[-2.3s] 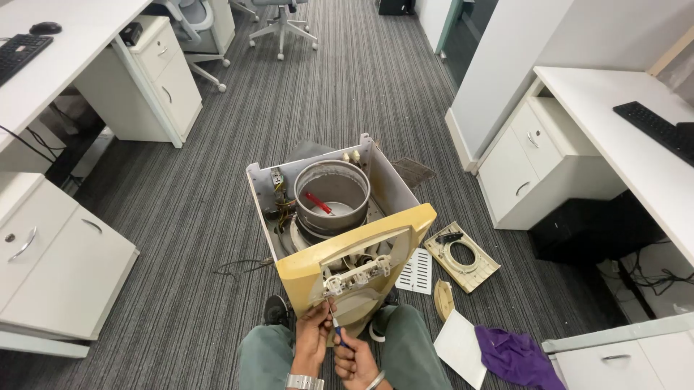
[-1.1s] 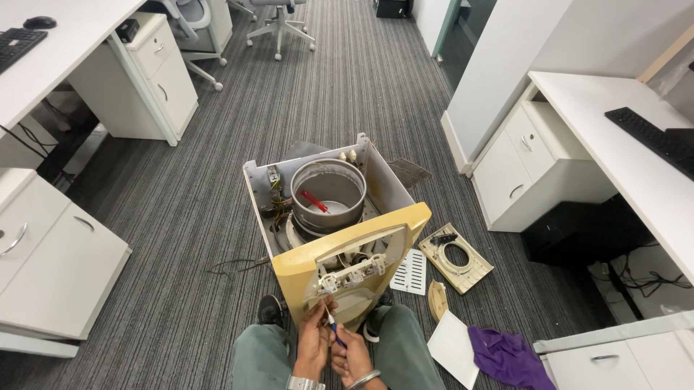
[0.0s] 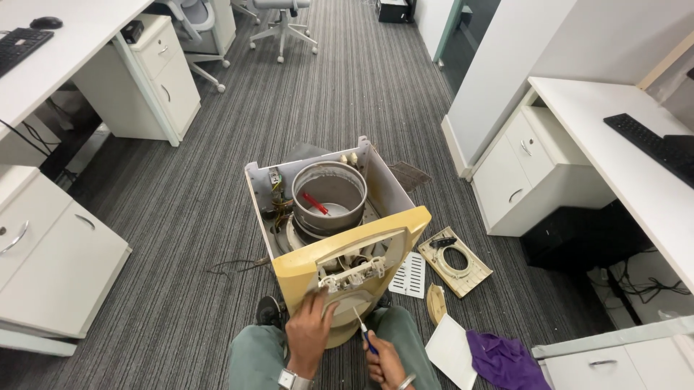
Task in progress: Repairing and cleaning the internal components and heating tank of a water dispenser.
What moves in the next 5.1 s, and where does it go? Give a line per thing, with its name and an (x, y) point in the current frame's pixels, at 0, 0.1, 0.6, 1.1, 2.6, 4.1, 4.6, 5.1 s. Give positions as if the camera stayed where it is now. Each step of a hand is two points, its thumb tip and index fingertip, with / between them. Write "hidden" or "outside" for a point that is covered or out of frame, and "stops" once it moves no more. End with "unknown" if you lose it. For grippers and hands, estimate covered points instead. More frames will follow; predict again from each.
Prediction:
blue-handled screwdriver: (364, 330) (368, 331) (367, 335) (380, 325) (354, 267) (351, 275) (372, 285) (365, 284)
left hand: (336, 302)/(325, 288) (330, 295)/(322, 283) (320, 289)/(323, 275) (323, 299)/(327, 285) (327, 304)/(329, 287) stops
right hand: (372, 331)/(367, 347) (375, 331)/(370, 347) (373, 335)/(368, 349) (379, 328)/(377, 344) (358, 275)/(355, 268) (359, 291)/(345, 265) (363, 287)/(364, 277) (358, 286)/(362, 288)

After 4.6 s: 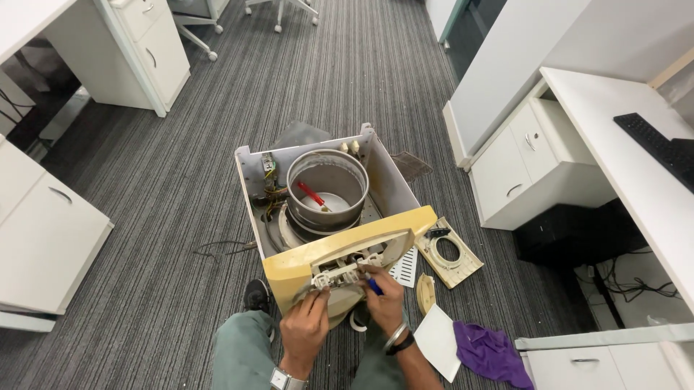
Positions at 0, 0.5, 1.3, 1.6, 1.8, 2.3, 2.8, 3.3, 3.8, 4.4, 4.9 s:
blue-handled screwdriver: (370, 281) (362, 278) (370, 283) (367, 268) (365, 264) (364, 276) (366, 267) (364, 265) (400, 278) (402, 265) (395, 272)
right hand: (361, 282)/(363, 272) (355, 281)/(359, 283) (356, 282)/(356, 281) (354, 268)/(354, 287) (354, 266)/(354, 283) (352, 282)/(350, 290) (353, 276)/(352, 287) (351, 272)/(351, 287) (383, 273)/(382, 272) (376, 259)/(380, 272) (380, 266)/(379, 274)

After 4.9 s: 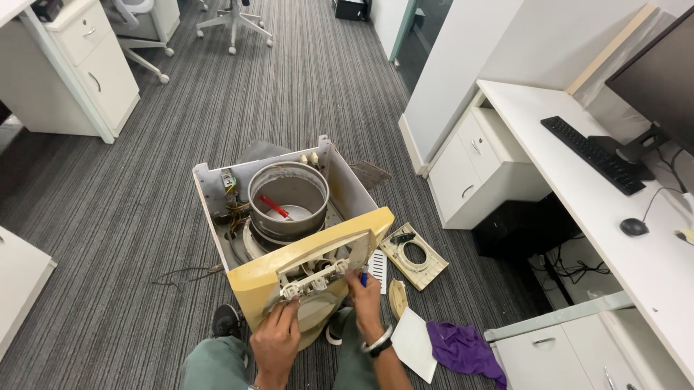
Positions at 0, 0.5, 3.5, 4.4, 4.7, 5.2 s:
blue-handled screwdriver: (363, 276) (366, 297) (282, 371) (286, 347) (277, 377) outside
purple cloth: (464, 350) (464, 350) (312, 370) (332, 333) (323, 355) (352, 344)
left hand: (292, 312)/(295, 299) (300, 311)/(297, 298) (306, 368)/(310, 359) (317, 345)/(313, 334) (302, 329)/(300, 320) (342, 378)/(322, 344)
right hand: (349, 272)/(348, 280) (358, 292)/(352, 299) (342, 374)/(337, 378) (354, 337)/(346, 330) (365, 347)/(369, 334) (366, 387)/(365, 362)

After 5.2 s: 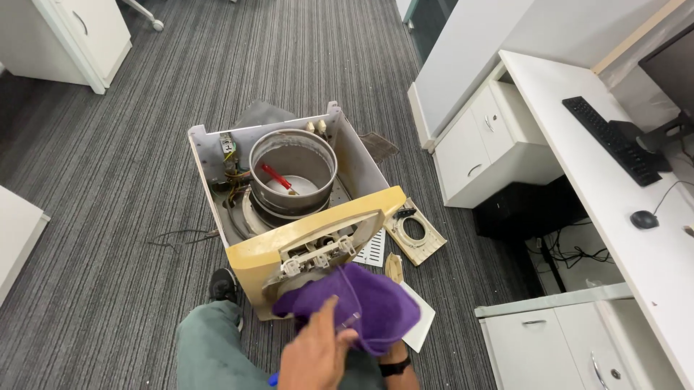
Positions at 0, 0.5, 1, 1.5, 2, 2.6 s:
blue-handled screwdriver: (274, 379) hidden hidden hidden (307, 361) (311, 294)
purple cloth: (358, 307) (337, 326) (330, 351) (330, 331) (324, 345) (384, 371)
left hand: (354, 333)/(336, 302) (329, 339)/(332, 323) (337, 366)/(343, 352) (369, 340)/(365, 327) (371, 337)/(372, 299) (324, 305)/(317, 284)
right hand: (368, 345)/(368, 323) (313, 356)/(312, 328) (335, 320)/(336, 317) (369, 315)/(353, 298) (373, 356)/(372, 346) outside/(381, 382)

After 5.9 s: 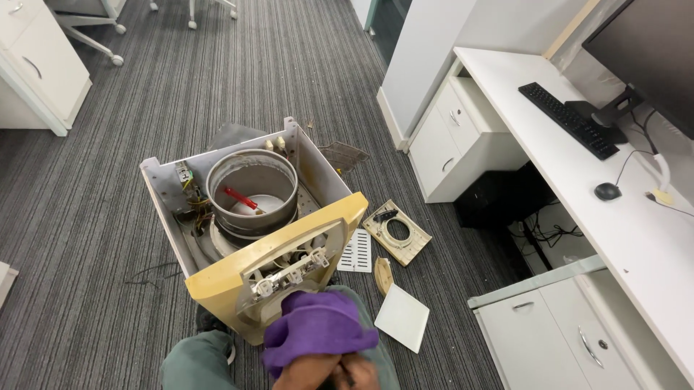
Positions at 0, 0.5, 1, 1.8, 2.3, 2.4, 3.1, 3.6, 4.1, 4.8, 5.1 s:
purple cloth: (319, 328) (330, 338) (365, 320) (344, 300) (346, 310) (347, 309) (341, 312) (340, 312) (341, 312) (337, 307) (337, 307)
right hand: (341, 361)/(345, 348) (350, 348)/(362, 327) (363, 348)/(364, 320) (344, 301)/(345, 304) (345, 292)/(350, 289) (345, 295)/(348, 286) (347, 296)/(353, 297) (346, 297)/(350, 292) (349, 299)/(357, 300) (342, 302)/(354, 308) (342, 303)/(353, 307)

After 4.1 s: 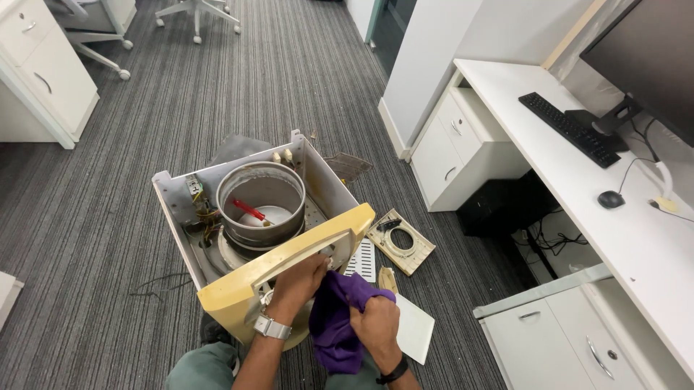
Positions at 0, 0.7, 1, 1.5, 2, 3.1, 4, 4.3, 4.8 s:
purple cloth: (343, 312) (339, 307) (338, 308) (338, 309) (340, 310) (340, 287) (339, 287) (338, 287) (346, 279)
right hand: (350, 299)/(358, 300) (344, 302)/(356, 307) (343, 304)/(355, 307) (344, 303)/(356, 313) (352, 295)/(361, 292) (344, 267)/(359, 276) (344, 272)/(355, 276) (341, 273)/(355, 281) (343, 269)/(384, 264)

